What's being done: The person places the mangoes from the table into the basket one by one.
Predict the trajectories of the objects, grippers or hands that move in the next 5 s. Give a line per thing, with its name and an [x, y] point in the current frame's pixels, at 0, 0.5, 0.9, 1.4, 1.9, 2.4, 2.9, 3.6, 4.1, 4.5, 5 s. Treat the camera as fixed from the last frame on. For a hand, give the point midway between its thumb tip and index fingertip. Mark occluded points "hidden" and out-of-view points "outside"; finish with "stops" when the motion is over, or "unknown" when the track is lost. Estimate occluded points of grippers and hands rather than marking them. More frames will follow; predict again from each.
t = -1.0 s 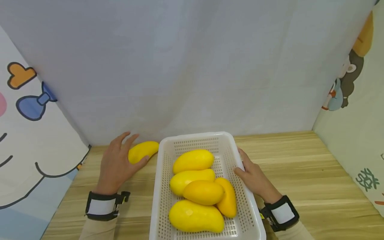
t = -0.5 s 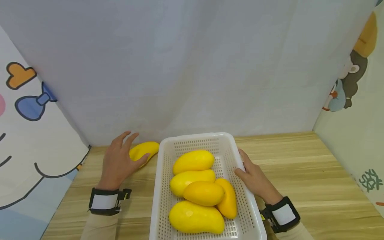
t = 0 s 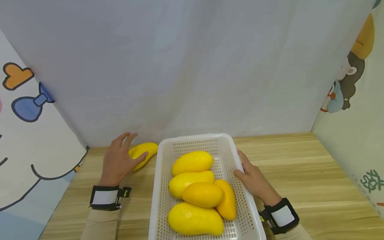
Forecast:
yellow mango: [143, 153] [143, 153] [145, 153] [145, 152] [145, 153] [145, 151] [143, 148] [139, 142] [140, 140] [141, 138] [144, 138]

